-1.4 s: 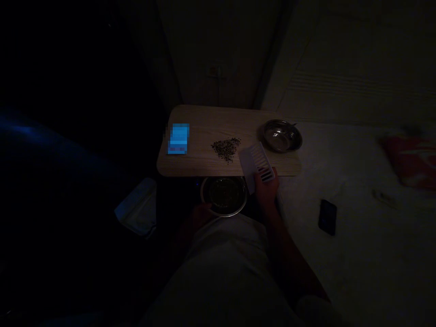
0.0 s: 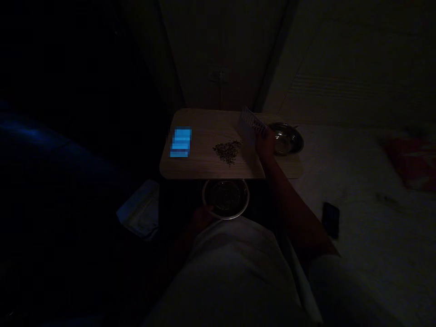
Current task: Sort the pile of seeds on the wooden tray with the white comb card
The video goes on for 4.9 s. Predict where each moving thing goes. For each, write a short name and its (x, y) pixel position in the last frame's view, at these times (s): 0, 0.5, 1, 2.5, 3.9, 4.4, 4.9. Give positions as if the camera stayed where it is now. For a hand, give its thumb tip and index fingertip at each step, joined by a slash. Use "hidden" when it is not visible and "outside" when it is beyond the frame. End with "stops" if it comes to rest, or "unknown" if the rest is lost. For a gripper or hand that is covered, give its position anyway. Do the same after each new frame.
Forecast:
white comb card: (252, 127) (237, 129) (229, 139) (224, 159) (240, 134) (229, 162) (227, 165)
pile of seeds: (227, 152) (227, 152) (225, 152) hidden (225, 160) (224, 158) (224, 156)
left hand: (214, 211)/(211, 207) (213, 212)/(210, 209) (212, 215)/(209, 208) (211, 212)/(212, 204) (212, 207)/(215, 201) (212, 205)/(217, 200) (211, 205)/(215, 203)
right hand: (256, 131)/(255, 126) (244, 134)/(242, 129) (236, 143)/(232, 140) (235, 166)/(227, 160) (250, 143)/(248, 137) (242, 166)/(239, 161) (240, 171)/(235, 166)

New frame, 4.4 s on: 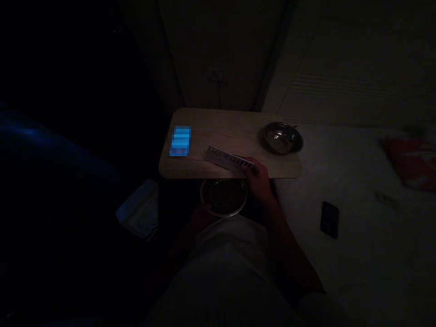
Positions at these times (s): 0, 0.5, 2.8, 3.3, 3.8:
white comb card: (229, 162) (227, 164) (205, 152) (207, 151) (203, 158)
round steel bowl: (224, 194) (223, 194) hidden (207, 194) (206, 194)
right hand: (242, 166)/(238, 161) (239, 170)/(235, 165) (215, 163)/(207, 151) (216, 162)/(209, 150) (215, 168)/(207, 158)

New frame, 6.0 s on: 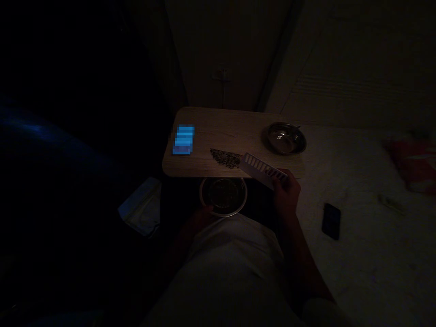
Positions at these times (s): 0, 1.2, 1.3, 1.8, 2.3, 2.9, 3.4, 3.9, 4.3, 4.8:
right hand: (274, 177)/(273, 173) (271, 178)/(271, 175) (271, 178)/(270, 175) (280, 174)/(284, 172) (276, 176)/(279, 173) (273, 177)/(276, 174) (271, 178)/(275, 176) (268, 179)/(273, 178) (272, 174)/(277, 173) (268, 174)/(272, 173)

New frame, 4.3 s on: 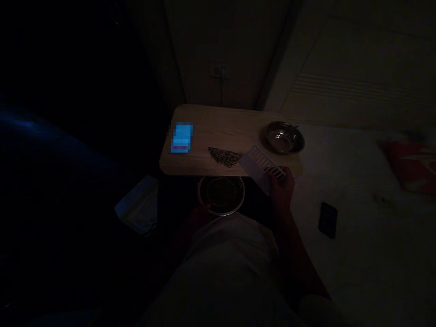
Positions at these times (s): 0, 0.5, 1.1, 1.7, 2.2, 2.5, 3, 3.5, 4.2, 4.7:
white comb card: (262, 169) (258, 170) (258, 167) (259, 170) (254, 175) (255, 173) (257, 173) (256, 169) (254, 169) (250, 171)
right hand: (270, 172)/(274, 172) (266, 173)/(270, 172) (266, 171)/(269, 170) (268, 175)/(271, 174) (264, 179)/(267, 177) (264, 177)/(266, 176) (265, 177)/(269, 175) (265, 174)/(268, 173) (263, 174)/(265, 172) (260, 175)/(262, 174)

